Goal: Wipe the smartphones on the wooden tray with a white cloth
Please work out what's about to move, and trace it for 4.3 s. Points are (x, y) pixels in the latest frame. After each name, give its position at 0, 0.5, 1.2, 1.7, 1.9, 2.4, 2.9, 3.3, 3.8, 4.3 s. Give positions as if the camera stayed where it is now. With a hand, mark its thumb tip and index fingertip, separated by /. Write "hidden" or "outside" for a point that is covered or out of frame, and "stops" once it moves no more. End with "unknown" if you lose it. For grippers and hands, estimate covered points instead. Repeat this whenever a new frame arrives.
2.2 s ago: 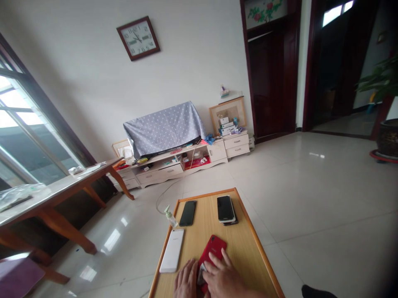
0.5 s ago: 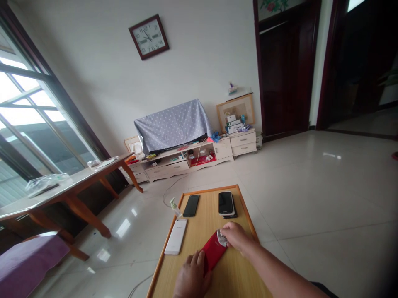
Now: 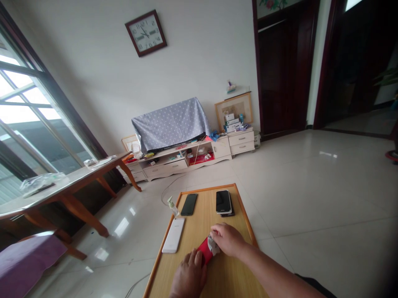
red-backed smartphone: (206, 250) (208, 239) (198, 237) (202, 238) (203, 240) (203, 241) (205, 244) (203, 246) (203, 245) (204, 248)
small white cloth: (213, 245) (217, 230) (215, 233) (215, 233) (214, 236) (213, 239) (213, 243) (213, 252) (211, 255) (214, 238)
left hand: (200, 268)/(202, 255) (197, 255)/(200, 255) (189, 236)/(190, 240) (201, 253)/(192, 237) (201, 256)/(194, 238) (198, 259)/(194, 240) (193, 255)/(193, 240) (192, 248)/(189, 239) (211, 265)/(196, 242) (199, 267)/(193, 244)
right hand: (213, 237)/(213, 237) (220, 224)/(219, 230) (217, 229)/(217, 232) (217, 228)/(219, 232) (216, 231)/(218, 233) (216, 232)/(215, 234) (216, 235)/(215, 237) (215, 243)/(214, 246) (212, 246)/(211, 249) (216, 231)/(214, 233)

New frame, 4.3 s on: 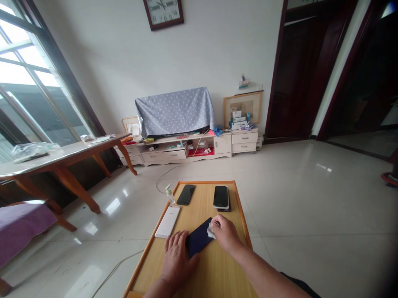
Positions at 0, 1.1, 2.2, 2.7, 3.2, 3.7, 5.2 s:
red-backed smartphone: (200, 238) (194, 252) (191, 253) (190, 253) (191, 250) stops
small white cloth: (212, 230) (188, 247) (178, 245) (179, 239) (184, 240) (189, 242) (193, 236)
left hand: (193, 255)/(189, 233) (183, 266)/(182, 240) (180, 263)/(179, 242) (179, 264)/(180, 243) (181, 262)/(180, 243) stops
right hand: (215, 224)/(212, 225) (190, 259)/(185, 252) (177, 253)/(174, 243) (175, 255)/(178, 242) (180, 256)/(183, 242) (186, 258)/(187, 245) (189, 251)/(189, 240)

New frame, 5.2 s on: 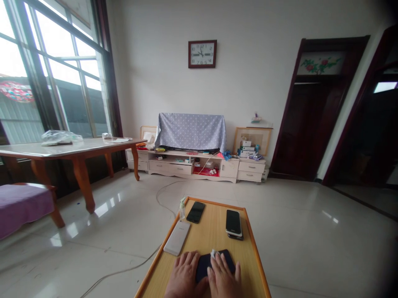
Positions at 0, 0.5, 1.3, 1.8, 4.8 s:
small white cloth: (213, 254) (211, 257) (219, 248) (219, 248) (221, 253)
right hand: (210, 270)/(208, 259) (208, 271)/(207, 261) (217, 260)/(215, 251) (216, 262)/(214, 251) (214, 267)/(214, 258)

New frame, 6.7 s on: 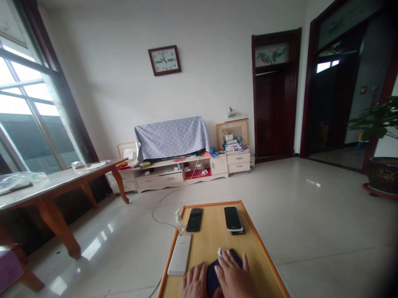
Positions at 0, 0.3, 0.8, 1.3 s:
small white cloth: (220, 252) (216, 260) (225, 251) (214, 260)
right hand: (215, 270)/(213, 258) (214, 277)/(210, 266) (222, 267)/(219, 255) (212, 277)/(208, 265)

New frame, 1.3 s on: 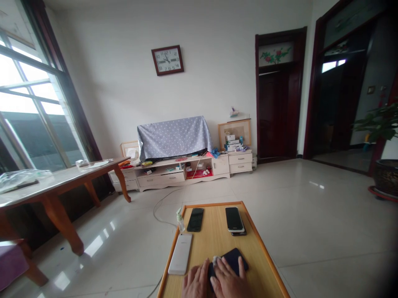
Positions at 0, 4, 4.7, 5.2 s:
small white cloth: (215, 261) (213, 271) (210, 267) (213, 261)
right hand: (213, 278)/(208, 266) (212, 279)/(206, 276) (210, 280)/(200, 269) (211, 280)/(208, 266)

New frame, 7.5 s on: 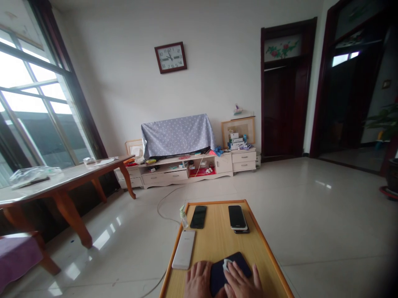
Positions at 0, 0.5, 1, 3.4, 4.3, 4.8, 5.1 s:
small white cloth: (227, 265) (222, 263) (224, 259) (229, 267) (223, 270) (222, 269) (234, 253)
right hand: (226, 285)/(222, 271) (219, 282)/(217, 269) (222, 275)/(219, 262) (227, 284)/(223, 273) (222, 287)/(219, 277) (220, 288)/(218, 276) (232, 266)/(229, 257)

